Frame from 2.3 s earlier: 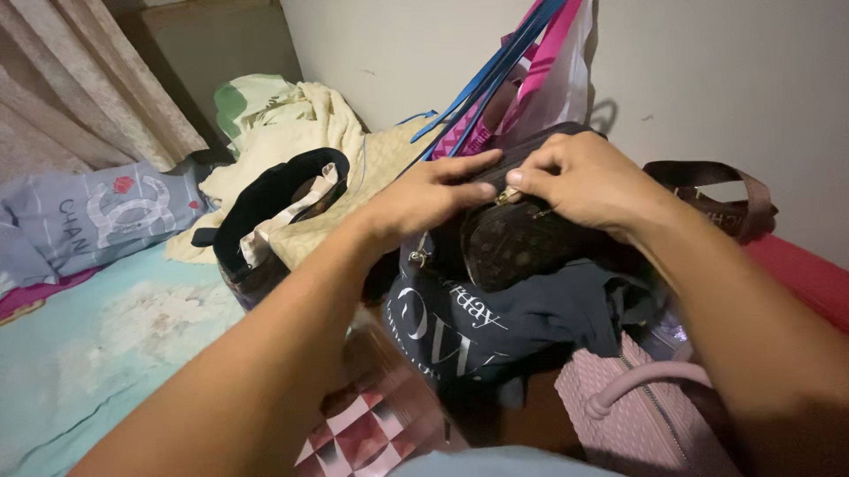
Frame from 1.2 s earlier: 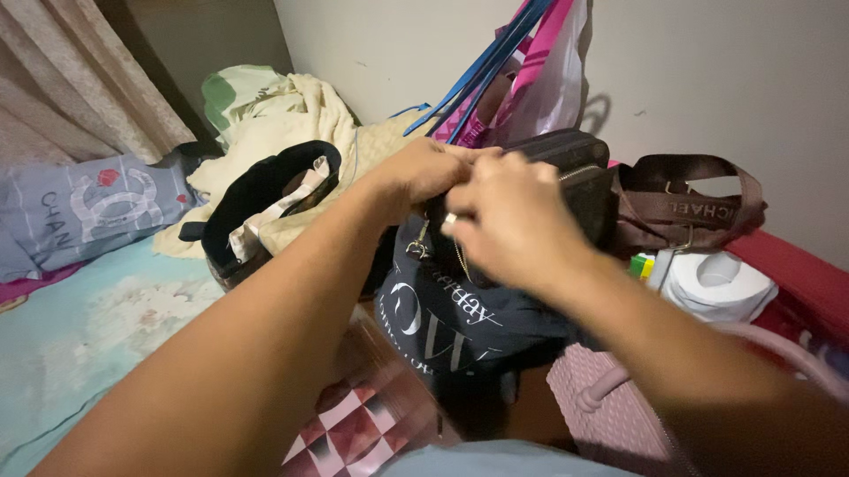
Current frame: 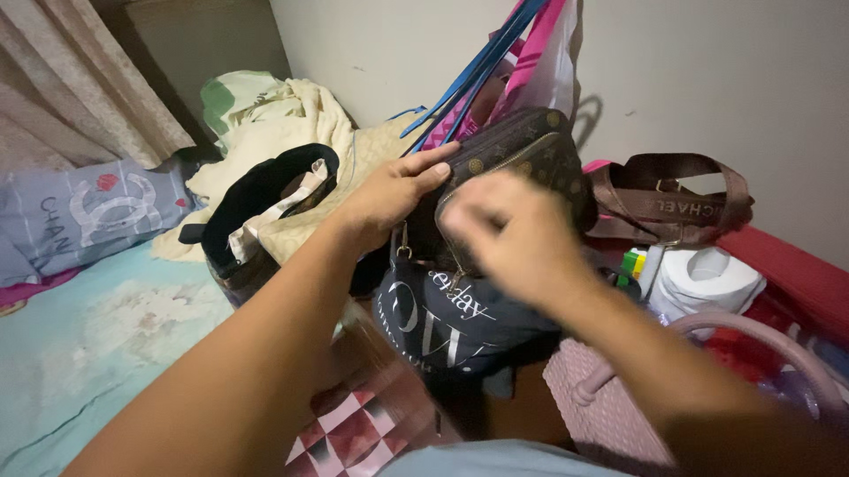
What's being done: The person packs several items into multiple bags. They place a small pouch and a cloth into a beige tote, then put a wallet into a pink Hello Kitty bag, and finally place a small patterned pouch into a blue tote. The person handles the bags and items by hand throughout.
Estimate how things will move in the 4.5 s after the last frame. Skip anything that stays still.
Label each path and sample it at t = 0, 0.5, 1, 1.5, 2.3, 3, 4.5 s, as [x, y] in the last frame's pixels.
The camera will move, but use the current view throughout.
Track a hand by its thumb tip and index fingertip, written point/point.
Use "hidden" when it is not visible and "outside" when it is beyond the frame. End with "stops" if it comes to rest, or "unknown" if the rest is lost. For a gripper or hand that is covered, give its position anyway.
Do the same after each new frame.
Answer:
brown monogram pouch with strap: [517, 170] [503, 215] [518, 225] [480, 108] [499, 60] [483, 42] [473, 129]
left hand: [445, 171]/[461, 149] [456, 194]/[448, 137] [466, 189]/[470, 180] [351, 111]/[366, 115] [423, 158]/[430, 162] [521, 212]/[518, 194] [414, 123]/[429, 115]
right hand: [456, 227]/[459, 219] [528, 238]/[512, 106] [537, 253]/[535, 186] [517, 101]/[508, 91] outside outside [542, 89]/[483, 104]

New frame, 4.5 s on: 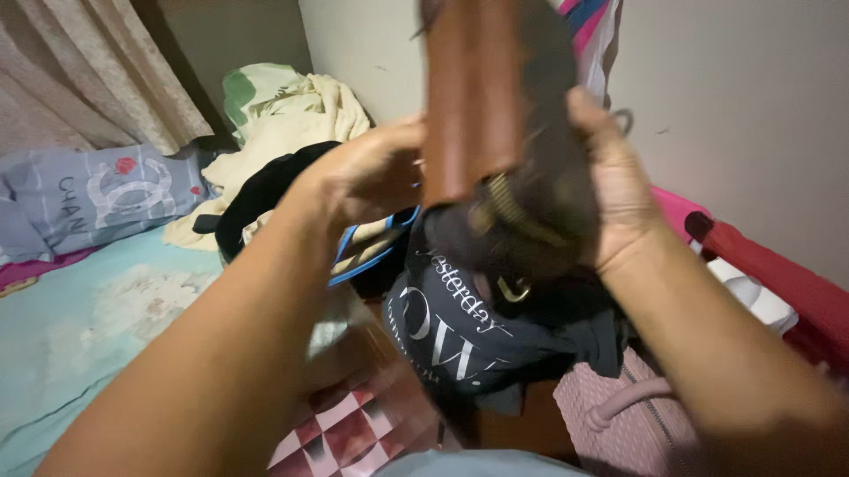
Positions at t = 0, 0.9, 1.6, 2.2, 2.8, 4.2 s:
brown monogram pouch with strap: [504, 139] [621, 91] [401, 42] [362, 78] [402, 106] [417, 141]
beige tote with blue trim: [371, 245] [387, 185] [326, 222] [300, 216] [302, 188] [332, 200]
left hand: [444, 129]/[458, 122] [373, 184]/[396, 159] [341, 156]/[349, 147] [334, 146]/[319, 113] [296, 122]/[293, 124] [344, 162]/[344, 151]
right hand: [582, 103]/[518, 115] [661, 77]/[617, 86] outside [409, 51]/[358, 40] [435, 79]/[409, 98] [408, 92]/[409, 119]

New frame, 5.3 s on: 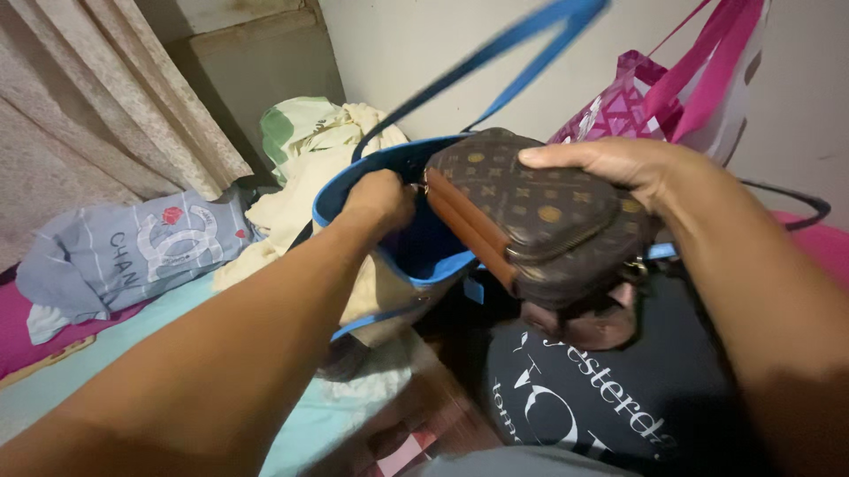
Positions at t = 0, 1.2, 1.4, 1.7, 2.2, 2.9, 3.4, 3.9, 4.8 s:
brown monogram pouch with strap: [537, 212] [513, 253] [487, 260] [472, 271] [463, 290] [456, 244] stops
beige tote with blue trim: [405, 252] [429, 280] [429, 277] [437, 276] [444, 284] [432, 265] [430, 267] [439, 267] [442, 271]
left hand: [418, 194]/[401, 201] [457, 213]/[446, 205] [458, 211]/[442, 205] [457, 217]/[443, 213] [467, 225]/[453, 220] [445, 192]/[439, 205] [439, 189]/[431, 215] [425, 181]/[420, 208] [417, 167]/[413, 203]
right hand: [528, 158]/[524, 191] [477, 222]/[502, 204] [461, 217]/[482, 216] [458, 212]/[471, 220] [465, 233]/[475, 238] [457, 166]/[460, 169] [468, 182]/[452, 185] [530, 153]/[516, 136] [487, 202]/[503, 192]

